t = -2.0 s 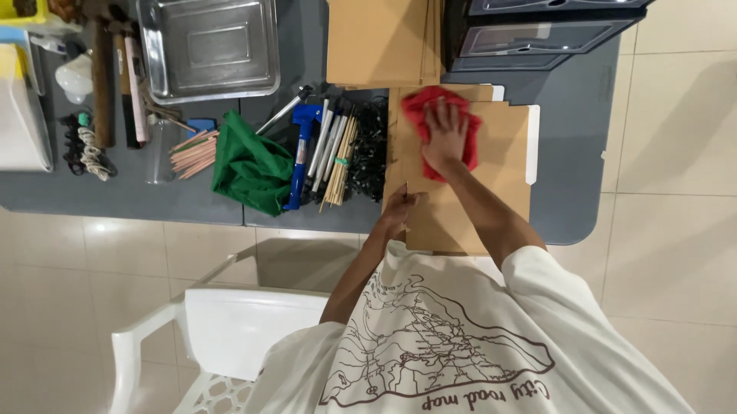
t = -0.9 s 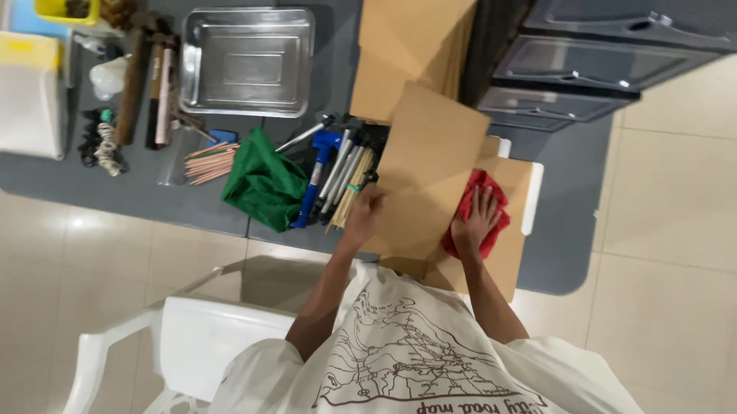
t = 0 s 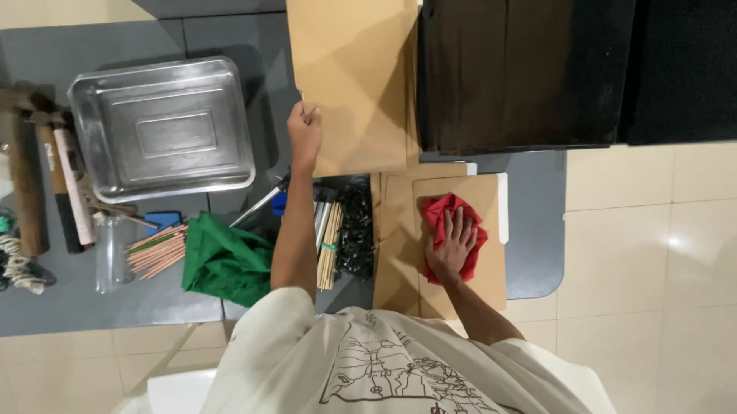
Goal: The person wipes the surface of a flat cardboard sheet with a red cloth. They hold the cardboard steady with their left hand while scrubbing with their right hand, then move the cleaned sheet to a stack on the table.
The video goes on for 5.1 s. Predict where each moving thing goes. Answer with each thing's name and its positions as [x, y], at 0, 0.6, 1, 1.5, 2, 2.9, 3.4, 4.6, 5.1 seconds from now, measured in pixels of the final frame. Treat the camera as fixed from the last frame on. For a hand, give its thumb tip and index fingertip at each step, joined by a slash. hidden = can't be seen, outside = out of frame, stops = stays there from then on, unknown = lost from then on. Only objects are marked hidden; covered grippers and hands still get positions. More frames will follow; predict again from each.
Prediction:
red cloth: [453, 236] [450, 235] [453, 240] [434, 265] [490, 275] [475, 275] [436, 306] [441, 273] [479, 200]
brown cardboard folder: [351, 83] [353, 99] stops
brown cardboard folder: [461, 250] [461, 250] [461, 250] [469, 273] [457, 259] [453, 256] [445, 253] [454, 263] [455, 261]
left hand: [321, 111]/[319, 105] [355, 181]/[354, 180] [418, 277]/[409, 260] [419, 275]/[427, 254] [410, 262]/[406, 255] [410, 266]/[411, 252] [406, 261]/[410, 256] [416, 278]/[417, 264] [423, 271]/[423, 255]
right hand: [430, 236]/[447, 210] [428, 236]/[446, 210] [429, 238]/[449, 215] [434, 267]/[444, 242] [473, 278]/[486, 254] [454, 283]/[462, 257] [425, 326]/[420, 299] [428, 287]/[429, 266] [461, 201]/[475, 176]

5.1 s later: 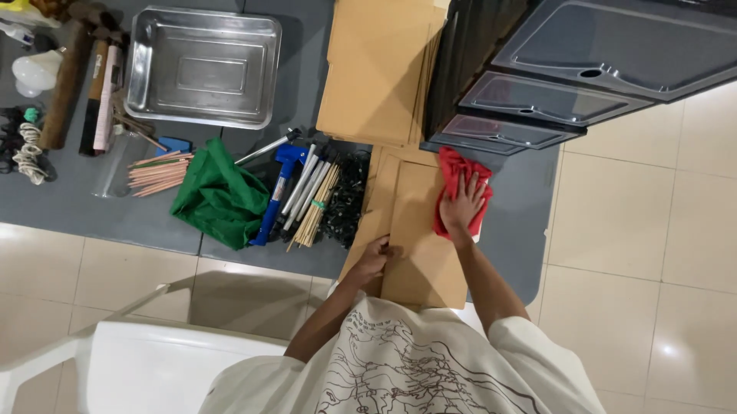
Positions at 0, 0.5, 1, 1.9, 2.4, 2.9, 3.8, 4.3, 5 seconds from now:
red cloth: [463, 192] [435, 212] [413, 199] [409, 245] [520, 264] [411, 283] [452, 228] [399, 195] [451, 211]
brown cardboard folder: [430, 238] [438, 237] [435, 240] [433, 240] [458, 234] [410, 231] [414, 227] [420, 227] [380, 202]
left hand: [398, 251]/[402, 238] [401, 256]/[406, 242] [398, 256]/[402, 244] [377, 227]/[400, 230] [404, 238]/[403, 231] [384, 236]/[388, 239] [373, 219]/[386, 223] [372, 218]/[387, 214] [354, 214]/[362, 198]
right hand: [446, 190]/[463, 169] [420, 227]/[423, 198] [400, 208]/[403, 183] [391, 246]/[408, 222] [500, 262]/[506, 251] [397, 301]/[400, 273] [430, 234]/[445, 208] [386, 210]/[388, 190] [435, 205]/[449, 191]

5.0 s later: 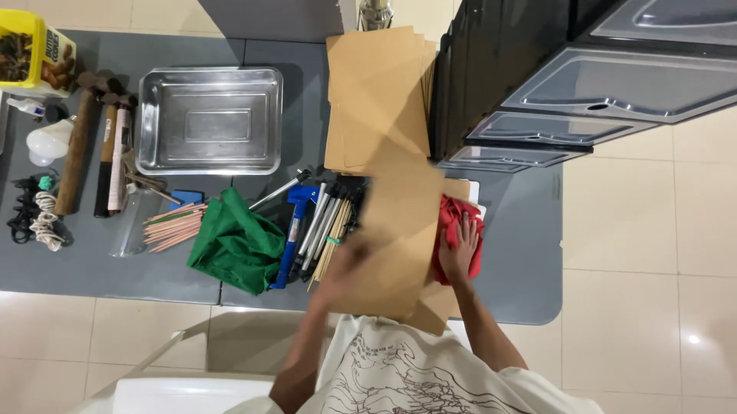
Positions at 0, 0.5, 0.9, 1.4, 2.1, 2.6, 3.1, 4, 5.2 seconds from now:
red cloth: [458, 237] [458, 243] [455, 243] [455, 243] [451, 242] [462, 278] [453, 286] [467, 261] [409, 254]
brown cardboard folder: [389, 239] [341, 112] [357, 116] [373, 110] [363, 115] stops
brown cardboard folder: [435, 301] [435, 301] [435, 301] [435, 301] [435, 301] [415, 262] [427, 265] [429, 269] [427, 278]
left hand: [365, 252]/[370, 236] [310, 133]/[305, 134] [327, 122]/[315, 114] [346, 125]/[327, 115] [417, 267]/[410, 243] [407, 280]/[377, 242] [398, 257]/[388, 249] [401, 269]/[406, 259] [394, 281]/[402, 262]
right hand: [442, 232]/[455, 216] [442, 245]/[459, 224] [439, 241]/[457, 222] [438, 241]/[456, 222] [443, 240]/[452, 222] [453, 279]/[462, 255] [440, 290]/[449, 263] [449, 255]/[466, 240] [395, 270]/[398, 241]

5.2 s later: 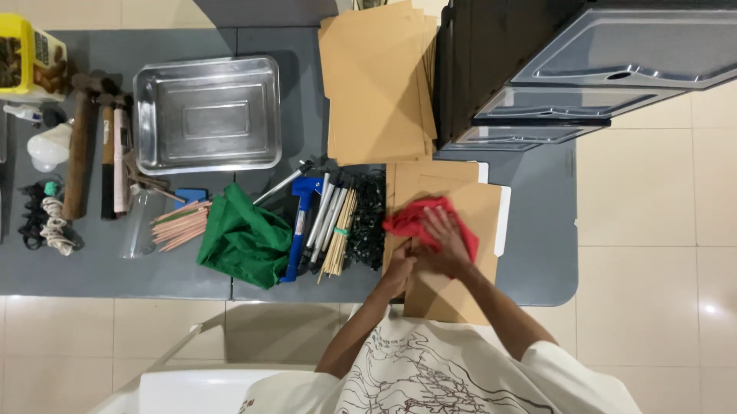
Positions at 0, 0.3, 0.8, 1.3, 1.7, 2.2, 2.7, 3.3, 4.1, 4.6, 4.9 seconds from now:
red cloth: [432, 230] [484, 192] [446, 276] [438, 268] [474, 246] [473, 288] [454, 267] [493, 288] [443, 284] [432, 258] [460, 270]
brown cardboard folder: [453, 253] [451, 241] [450, 227] [445, 224] [447, 226] [448, 226] [457, 217] [454, 243] [435, 227] stops
left hand: [416, 258]/[423, 238] [420, 248]/[424, 235] [398, 220]/[412, 218] [393, 219]/[412, 220] [408, 227]/[412, 223] [408, 226]/[413, 222] [407, 216]/[430, 215] [428, 257]/[433, 240] [407, 245]/[408, 233] [394, 239]/[408, 235] [410, 249]/[414, 243]
right hand: [419, 247]/[419, 218] [464, 191]/[480, 171] [435, 293]/[432, 269] [415, 279]/[419, 261] [451, 241]/[457, 218] [442, 297]/[447, 279] [431, 251]/[444, 232] [479, 274]/[479, 255] [421, 295]/[414, 269] [409, 263]/[412, 234] [434, 276]/[435, 249]

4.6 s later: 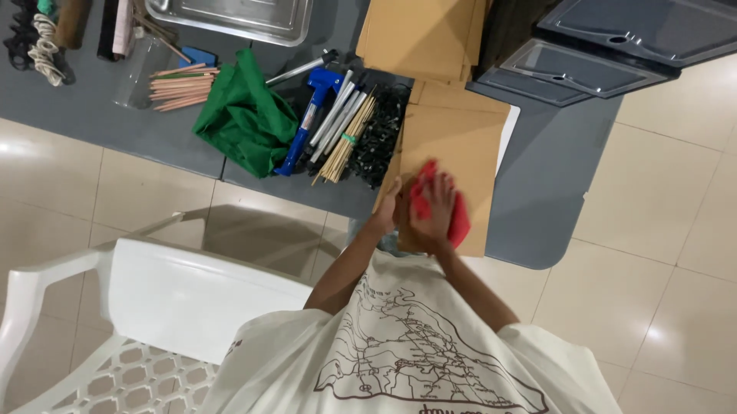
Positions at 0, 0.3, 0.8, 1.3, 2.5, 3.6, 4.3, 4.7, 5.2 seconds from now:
red cloth: [438, 205] [462, 224] [436, 198] [472, 155] [467, 240] [482, 200] [482, 201] [481, 205] [467, 237]
brown cardboard folder: [449, 182] [449, 178] [448, 202] [452, 202] [452, 201] [434, 2] [433, 33] stops
left hand: [403, 179]/[418, 180] [415, 194]/[421, 190] [408, 208]/[416, 195] [418, 204]/[421, 200] [407, 234]/[410, 226] [387, 42]/[385, 29] [412, 215]/[409, 204] [401, 202]/[394, 183] [410, 214]/[391, 196]
right hand: [412, 205]/[425, 175] [433, 224]/[444, 196] [408, 202]/[411, 173] [455, 135]/[479, 120] [446, 237]/[453, 215] [461, 186]/[484, 166] [456, 185]/[482, 164] [453, 196]/[473, 171] [437, 232]/[453, 209]

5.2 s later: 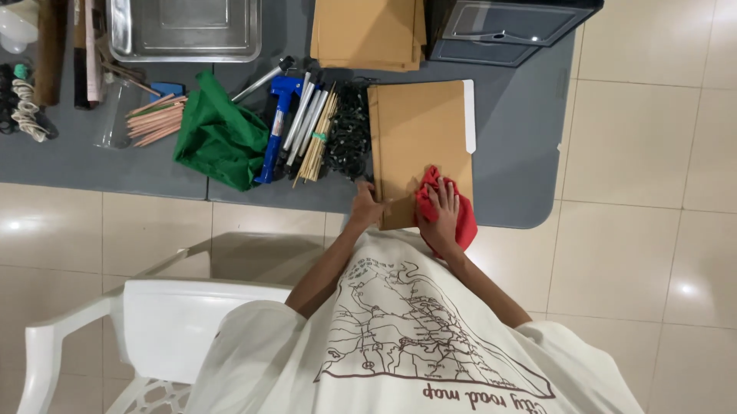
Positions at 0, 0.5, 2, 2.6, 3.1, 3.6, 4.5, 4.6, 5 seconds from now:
red cloth: [446, 209] [455, 206] [425, 188] [409, 163] [475, 159] [448, 211] [465, 207] [473, 207] [477, 194]
brown cardboard folder: [424, 155] [421, 159] [431, 181] [434, 182] [430, 186] [428, 174] [421, 175] [426, 172] [423, 160]
left hand: [391, 200]/[370, 186] [380, 198]/[375, 194] [377, 213]/[384, 200] [377, 213]/[382, 200] [376, 212]/[379, 202] [378, 201]/[379, 197] [421, 208]/[418, 188] [393, 183]/[382, 168] [383, 180]/[386, 173]
right hand: [418, 210]/[427, 185] [434, 194]/[447, 176] [398, 206]/[394, 176] [379, 169]/[381, 141] [456, 143]/[474, 123] [429, 210]/[430, 183] [459, 183]/[462, 180] [464, 183]/[467, 181] [477, 173]/[489, 163]

